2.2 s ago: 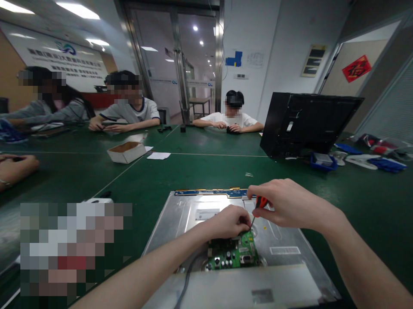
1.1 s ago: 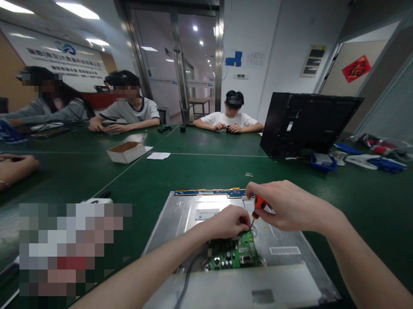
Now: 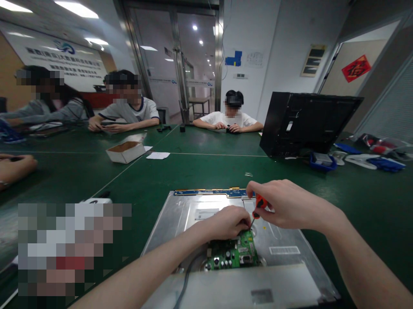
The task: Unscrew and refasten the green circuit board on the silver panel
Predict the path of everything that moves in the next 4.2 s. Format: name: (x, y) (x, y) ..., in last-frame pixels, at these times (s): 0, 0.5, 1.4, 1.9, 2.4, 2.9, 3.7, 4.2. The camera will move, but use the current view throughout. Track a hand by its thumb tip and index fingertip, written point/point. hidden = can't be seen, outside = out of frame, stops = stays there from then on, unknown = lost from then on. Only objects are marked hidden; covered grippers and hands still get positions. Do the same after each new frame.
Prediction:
right hand: (260, 210)/(250, 201) (260, 209)/(254, 202) (257, 209)/(254, 203) (258, 211)/(255, 203) (258, 210)/(255, 201) (263, 210)/(258, 203) (254, 203)/(257, 194) (255, 213)/(253, 200)

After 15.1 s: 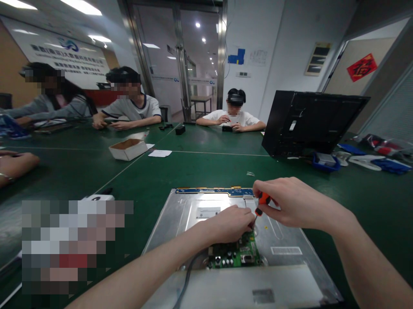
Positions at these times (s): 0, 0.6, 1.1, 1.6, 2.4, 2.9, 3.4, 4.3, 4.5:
orange and black screwdriver: (262, 203) (276, 196) (284, 188) (303, 207) (304, 221) (290, 217) (284, 222) (280, 228) (279, 228)
left hand: (249, 230)/(249, 231) (234, 207)/(238, 208) (214, 214)/(216, 216) (250, 258)/(256, 264) (250, 265)/(257, 265) (250, 258)/(257, 263) (246, 256)/(256, 258) (248, 257)/(260, 256) (248, 258)/(260, 254)
right hand: (263, 205)/(262, 204) (277, 199)/(275, 195) (282, 189)/(284, 189) (301, 204)/(302, 205) (297, 215)/(299, 215) (281, 210)/(290, 199) (275, 218)/(279, 208) (271, 226)/(273, 217) (270, 227)/(272, 217)

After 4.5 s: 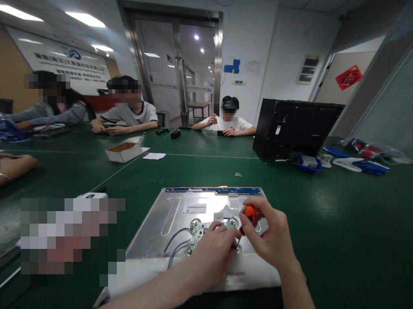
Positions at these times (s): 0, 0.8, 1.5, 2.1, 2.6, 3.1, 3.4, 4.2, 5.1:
left hand: (228, 251)/(239, 246) (229, 253)/(239, 248) (232, 251)/(237, 254) (233, 253)/(236, 256) (235, 250)/(240, 249) stops
right hand: (242, 218)/(243, 209) (241, 216)/(245, 208) (242, 217)/(246, 209) (242, 217)/(247, 208) (240, 221)/(244, 212) (239, 225)/(239, 214) (235, 225)/(235, 212) (236, 227)/(233, 207) (244, 225)/(236, 208)

